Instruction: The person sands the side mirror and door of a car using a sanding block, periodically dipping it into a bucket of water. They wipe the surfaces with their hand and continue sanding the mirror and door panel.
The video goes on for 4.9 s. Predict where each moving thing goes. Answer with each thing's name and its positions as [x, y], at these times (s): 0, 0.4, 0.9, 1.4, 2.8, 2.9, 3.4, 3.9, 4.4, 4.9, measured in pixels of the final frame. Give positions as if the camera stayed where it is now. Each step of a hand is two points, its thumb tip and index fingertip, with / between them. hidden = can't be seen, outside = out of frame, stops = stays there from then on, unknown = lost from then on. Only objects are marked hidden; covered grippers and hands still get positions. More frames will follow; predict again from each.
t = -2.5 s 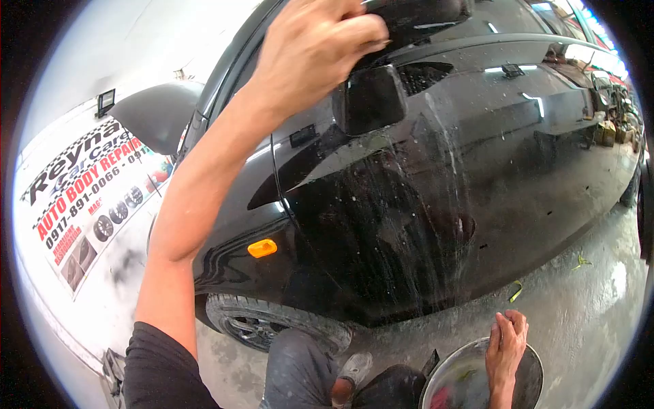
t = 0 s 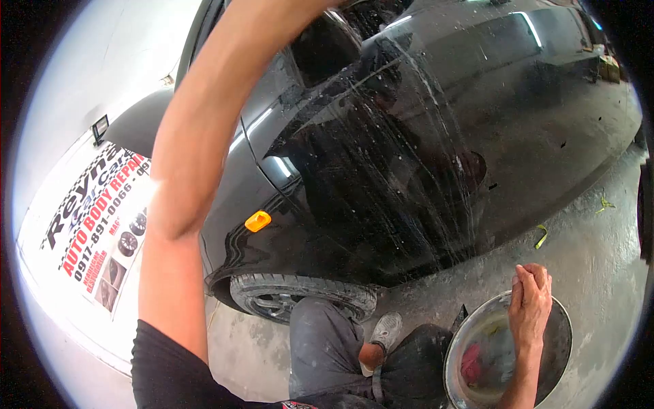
yellow sanding block with dark sandpaper: hidden [303, 52] [320, 62] [336, 72] hidden hidden hidden hidden hidden hidden
left hand: outside [322, 50]/[323, 40] [356, 53]/[356, 50] [346, 63]/[342, 60] [318, 40]/[319, 36] [309, 53]/[311, 47] [314, 21]/[314, 17] [299, 27]/[298, 24] [313, 20]/[311, 16] [414, 187]/[407, 159]
right hand: [519, 281]/[521, 269] [519, 281]/[520, 269] [520, 279]/[521, 269] [520, 280]/[521, 269] [520, 279]/[521, 270] [522, 278]/[523, 269] [519, 278]/[521, 269] [522, 278]/[523, 269] [518, 279]/[519, 270] [447, 285]/[473, 220]

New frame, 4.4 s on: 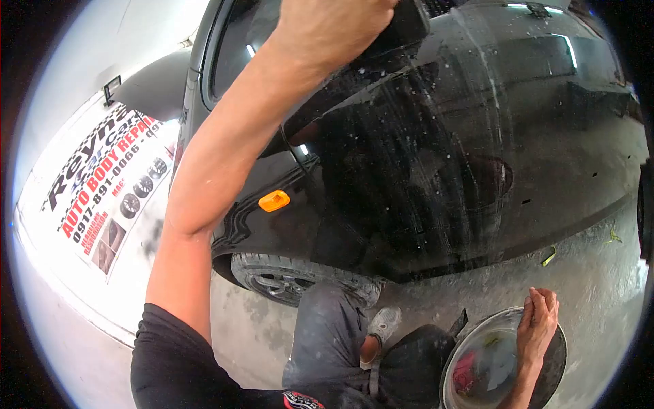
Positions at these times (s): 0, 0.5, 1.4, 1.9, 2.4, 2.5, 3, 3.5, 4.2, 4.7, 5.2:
yellow sanding block with dark sandpaper: hidden hidden outside outside outside outside outside [355, 5] [401, 17] [406, 28] [383, 34]
left hand: outside [476, 198]/[479, 167] [377, 114]/[355, 62] [403, 276]/[411, 255] [411, 290]/[423, 273] [411, 290]/[422, 274] [415, 292]/[425, 278] [414, 292]/[423, 275] [408, 296]/[418, 281] [414, 299]/[426, 285] [417, 301]/[429, 288]
right hand: [533, 300]/[535, 291] [489, 310]/[514, 239] outside outside outside outside outside outside/[334, 1] [398, 35]/[393, 18] [405, 35]/[389, 27] [382, 42]/[368, 36]

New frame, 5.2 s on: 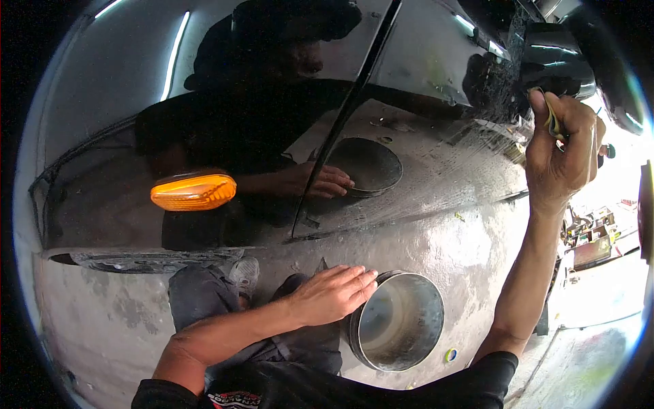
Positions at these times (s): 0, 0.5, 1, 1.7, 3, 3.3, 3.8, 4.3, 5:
yellow sanding block with dark sandpaper: [552, 119] [551, 106] [573, 64] [613, 151] [598, 123] [596, 124] hidden hidden hidden
left hand: [360, 296]/[373, 284] [360, 297]/[373, 283] [363, 296]/[373, 283] [383, 304]/[404, 288] [393, 287]/[420, 275] [377, 287]/[401, 280] [600, 198]/[645, 182] [494, 248]/[552, 232] unknown
right hand: [525, 92]/[542, 96] [522, 63]/[541, 80] [545, 39]/[563, 61] [611, 113]/[603, 120] [593, 79]/[589, 105] [589, 83]/[589, 109] unknown

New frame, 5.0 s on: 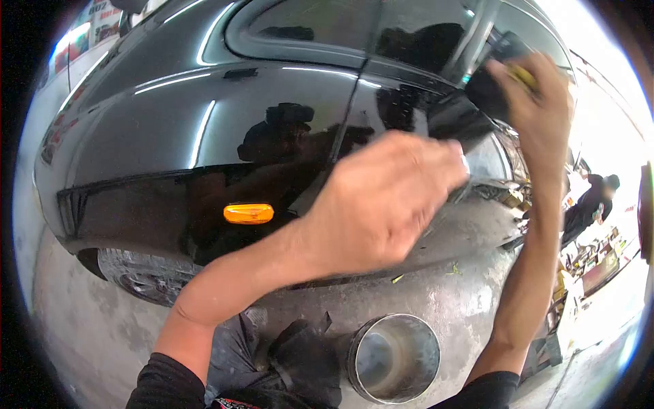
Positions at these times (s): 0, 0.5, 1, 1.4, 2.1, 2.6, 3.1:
yellow sanding block with dark sandpaper: [518, 74] [435, 307] [362, 355] hidden hidden [389, 367] [553, 60]
left hand: [433, 183]/[461, 164] [528, 131]/[544, 80] [556, 141]/[570, 121] [523, 134]/[549, 128] unknown
right hand: [493, 64]/[515, 70] [428, 297]/[433, 309] [362, 361]/[361, 352] [356, 371]/[353, 370] unknown

